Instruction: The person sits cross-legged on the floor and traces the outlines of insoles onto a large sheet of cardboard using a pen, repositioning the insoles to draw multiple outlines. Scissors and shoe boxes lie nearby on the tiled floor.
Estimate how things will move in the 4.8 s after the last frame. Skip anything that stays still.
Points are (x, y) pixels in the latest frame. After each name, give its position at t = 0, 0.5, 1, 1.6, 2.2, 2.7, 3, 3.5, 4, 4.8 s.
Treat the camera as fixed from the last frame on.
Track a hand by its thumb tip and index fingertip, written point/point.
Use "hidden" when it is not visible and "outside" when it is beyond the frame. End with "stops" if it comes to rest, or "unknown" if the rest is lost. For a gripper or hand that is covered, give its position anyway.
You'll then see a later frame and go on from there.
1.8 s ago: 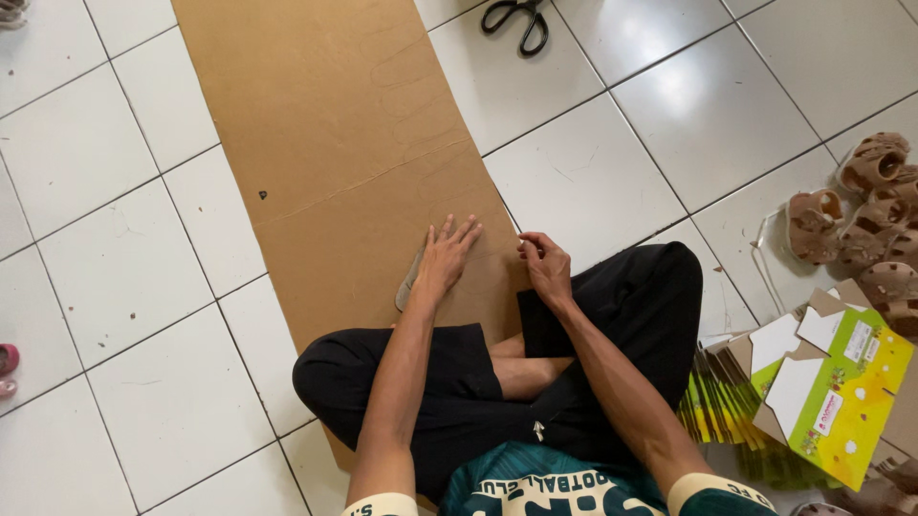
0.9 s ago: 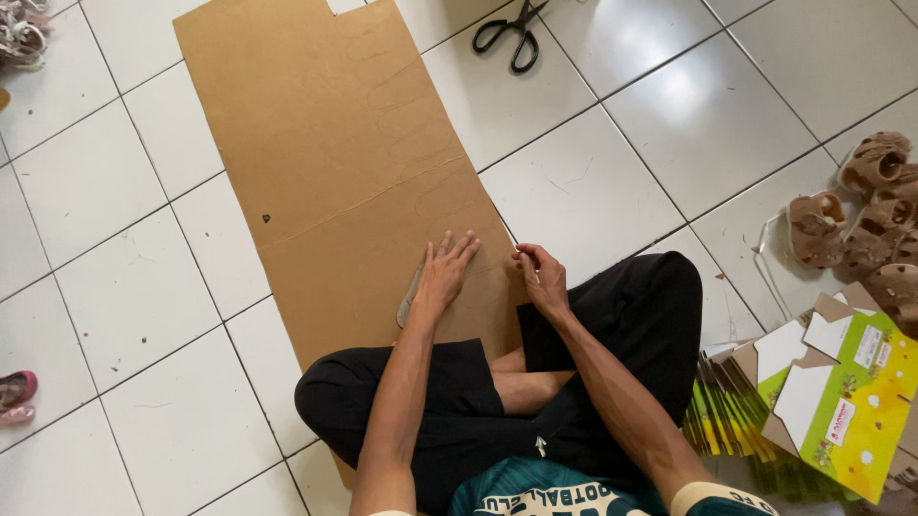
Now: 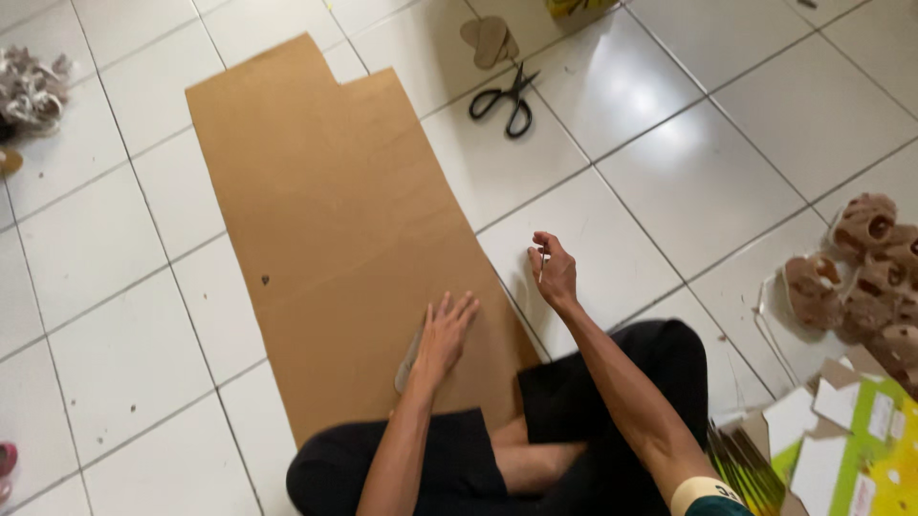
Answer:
thin pen: (542, 262) (505, 421) (528, 340) (552, 259) (557, 222) (541, 133) (542, 165) (545, 222) (547, 285) hidden
insole template marked 5: (409, 365) (409, 365) (458, 385) (535, 272) (549, 219) (590, 209) stops
insole template marked 4: (489, 42) (489, 42) (489, 42) (489, 42) (489, 42) (489, 42) (493, 49) (555, 119) (516, 282) (599, 261)
stacked gray insole templates: (475, 34) (475, 34) (475, 34) (475, 34) (475, 34) (475, 34) (476, 38) (531, 108) (488, 274) (562, 280)
left hand: (454, 329)/(477, 300) (454, 324)/(478, 315) (454, 312)/(476, 304) (458, 318)/(474, 301) (457, 321)/(474, 308) (483, 159)/(479, 134) (489, 160)/(477, 138) (489, 161)/(478, 136) (507, 271)/(485, 257) (530, 282)/(512, 268)
right hand: (528, 242)/(536, 228) (452, 418)/(445, 404) (463, 387)/(446, 369) (540, 265)/(553, 242) (543, 226)/(559, 211) (531, 121)/(534, 123) (486, 67)/(521, 43) (547, 133)/(551, 122) (525, 261)/(533, 248) (620, 234)/(616, 235)

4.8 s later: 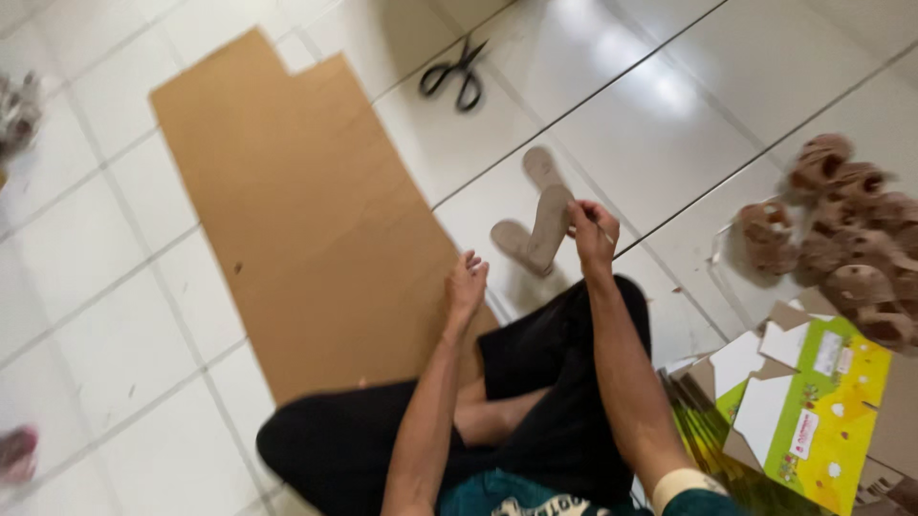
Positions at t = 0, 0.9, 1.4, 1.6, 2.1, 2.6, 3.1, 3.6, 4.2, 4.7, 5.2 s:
thin pen: hidden (501, 308) (493, 323) (487, 322) (493, 317) (496, 315) (491, 301) (497, 311) stops
insole template marked 4: (549, 225) (461, 294) (459, 314) stops
left hand: (490, 252)/(474, 240) (428, 326)/(427, 298) (444, 361)/(447, 327) (441, 361)/(439, 325) (439, 360)/(439, 323) (442, 364)/(439, 325) (440, 362)/(438, 325) (439, 365)/(438, 326) (440, 363)/(438, 326) (440, 362)/(439, 327) (447, 340)/(445, 321)
right hand: (569, 197)/(567, 198) (475, 284)/(492, 258) (467, 303)/(480, 284) (462, 304)/(480, 285) (468, 297)/(482, 286) (468, 300)/(484, 287) (474, 289)/(486, 283) (473, 298)/(487, 288) (470, 297)/(485, 287) (470, 298)/(485, 289) (476, 292)/(488, 287)

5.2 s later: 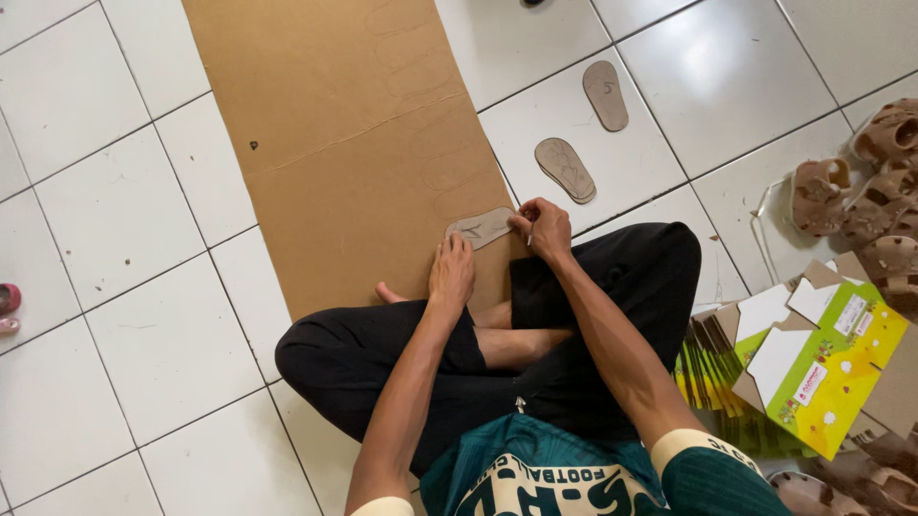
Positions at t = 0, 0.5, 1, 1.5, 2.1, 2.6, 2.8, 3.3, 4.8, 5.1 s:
thin pen: (529, 234) (528, 235) (516, 246) (517, 213) (475, 195) (470, 198) (464, 205) (506, 191) (514, 228) (484, 215)
left hand: (465, 259)/(466, 239) (472, 256)/(473, 229) (486, 246)/(475, 224) (488, 251)/(489, 220) (497, 260)/(489, 224) (499, 265)/(491, 224) (499, 269)/(489, 225) (488, 237)/(500, 215) (485, 229)/(499, 225) (503, 247)/(495, 229)
right hand: (509, 210)/(521, 208) (506, 215)/(523, 208) (496, 215)/(504, 193) (508, 189)/(508, 185) (449, 207)/(452, 202) (448, 212)/(450, 206) (448, 213)/(451, 209) (494, 198)/(500, 198) (482, 233)/(484, 226) (464, 219)/(463, 212)

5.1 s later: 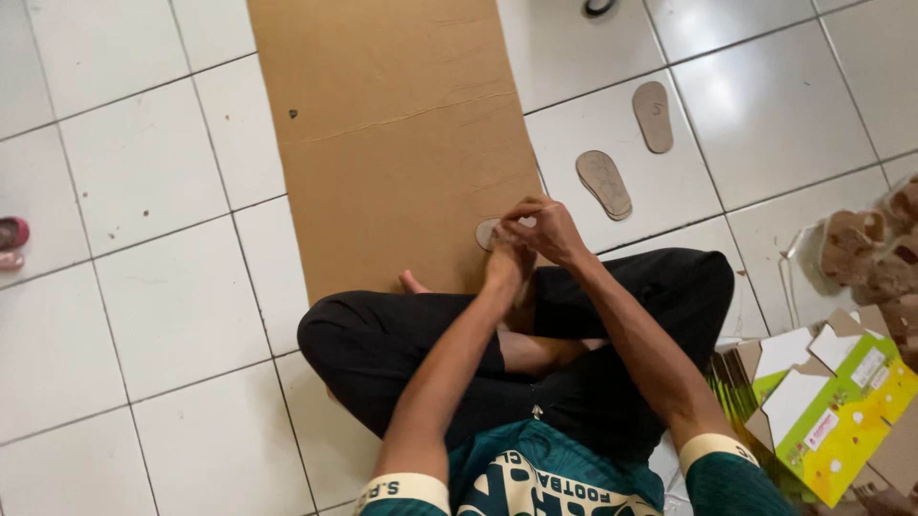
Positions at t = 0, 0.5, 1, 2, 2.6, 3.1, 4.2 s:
thin pen: (522, 219) (493, 233) (485, 227) (628, 213) (580, 233) (563, 232) (555, 222)
insole template marked 4: (502, 232) (499, 232) (511, 225) (467, 243) (422, 225) (457, 222) (457, 225)
left hand: (527, 254)/(521, 234) (541, 254)/(535, 231) (532, 254)/(522, 225) (460, 250)/(449, 215) (422, 231)/(411, 220) (454, 229)/(446, 221) (452, 236)/(448, 228)
right hand: (501, 220)/(502, 213) (481, 247)/(484, 243) (470, 237)/(477, 237) (628, 210)/(621, 199) (560, 234)/(561, 230) (532, 221)/(536, 221) (533, 211)/(539, 214)

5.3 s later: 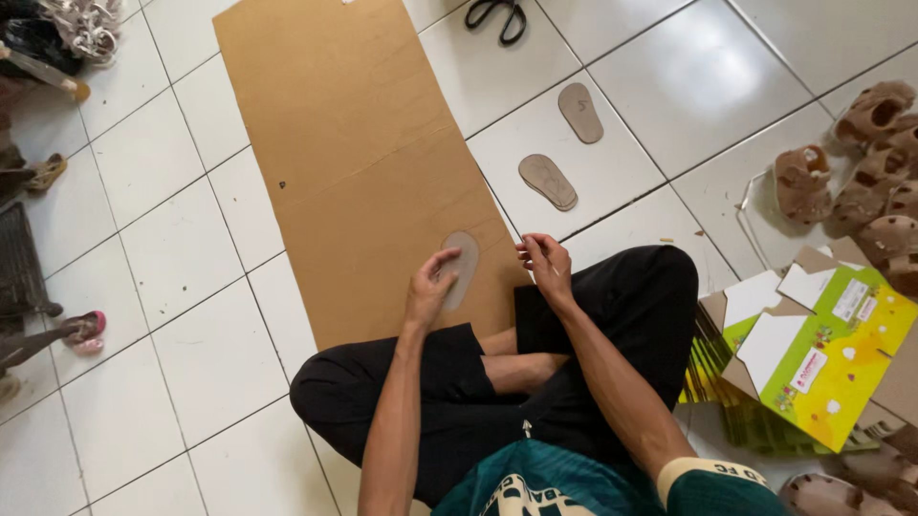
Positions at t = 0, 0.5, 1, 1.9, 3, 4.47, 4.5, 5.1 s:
thin pen: (528, 249) (543, 280) (521, 276) (523, 273) (523, 275) (554, 265) (554, 265) (531, 276)
insole template marked 4: (458, 269) (524, 243) (489, 274) (486, 267) (496, 275) (494, 256) (494, 256) (507, 277)
left hand: (454, 267)/(454, 244) (457, 268)/(451, 260) (504, 309)/(493, 278) (504, 309)/(492, 271) (496, 297)/(478, 267) (453, 258)/(472, 247) (451, 259)/(471, 245) (490, 279)/(488, 271)
right hand: (524, 232)/(518, 232) (527, 247)/(529, 235) (502, 261)/(524, 240) (504, 254)/(523, 242) (507, 249)/(522, 243) (508, 242)/(505, 245) (506, 243)/(504, 245) (509, 259)/(527, 240)

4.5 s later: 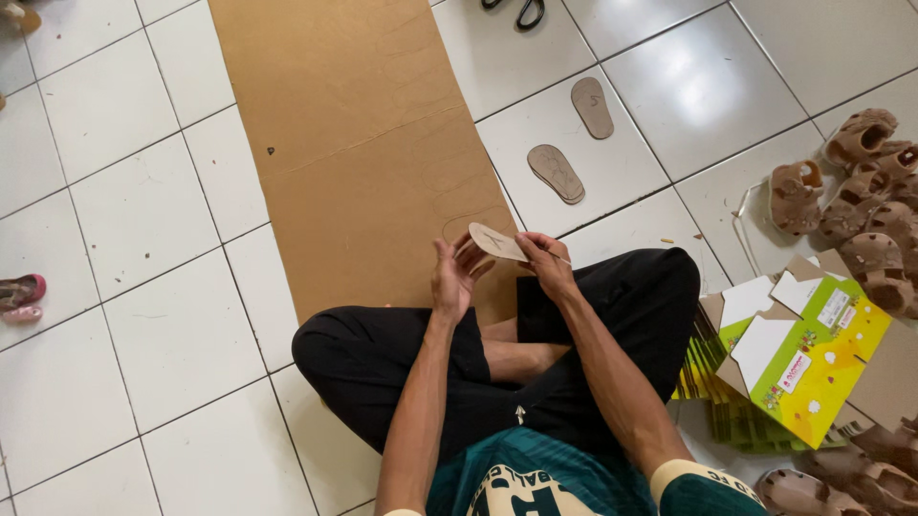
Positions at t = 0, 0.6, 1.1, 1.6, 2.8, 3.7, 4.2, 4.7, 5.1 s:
large brown cardboard sheet: (364, 142) (364, 142) (364, 142) (364, 142) (364, 142) (364, 142) (368, 148) (356, 131) (356, 122)
thin pen: (556, 258) (531, 268) (518, 270) (529, 264) (521, 262) (541, 245) (521, 252) (504, 214) (496, 216)
insole template marked 4: (498, 244) (507, 266) (491, 256) (491, 256) (490, 254) (487, 253) (484, 256) (473, 209) (466, 207)
left hand: (453, 243)/(472, 232) (489, 268)/(485, 260) (497, 294)/(491, 261) (497, 301)/(494, 267) (494, 278)/(482, 253) (350, 283)/(335, 266) (324, 270)/(303, 277) (309, 270)/(286, 287) (308, 264)/(284, 283)
right hand: (511, 231)/(506, 234) (510, 248)/(529, 231) (499, 256)/(527, 238) (510, 244)/(523, 237) (504, 248)/(524, 239) (520, 213)/(534, 196) (498, 238)/(523, 224) (489, 200)/(499, 193) (482, 198)/(497, 182)

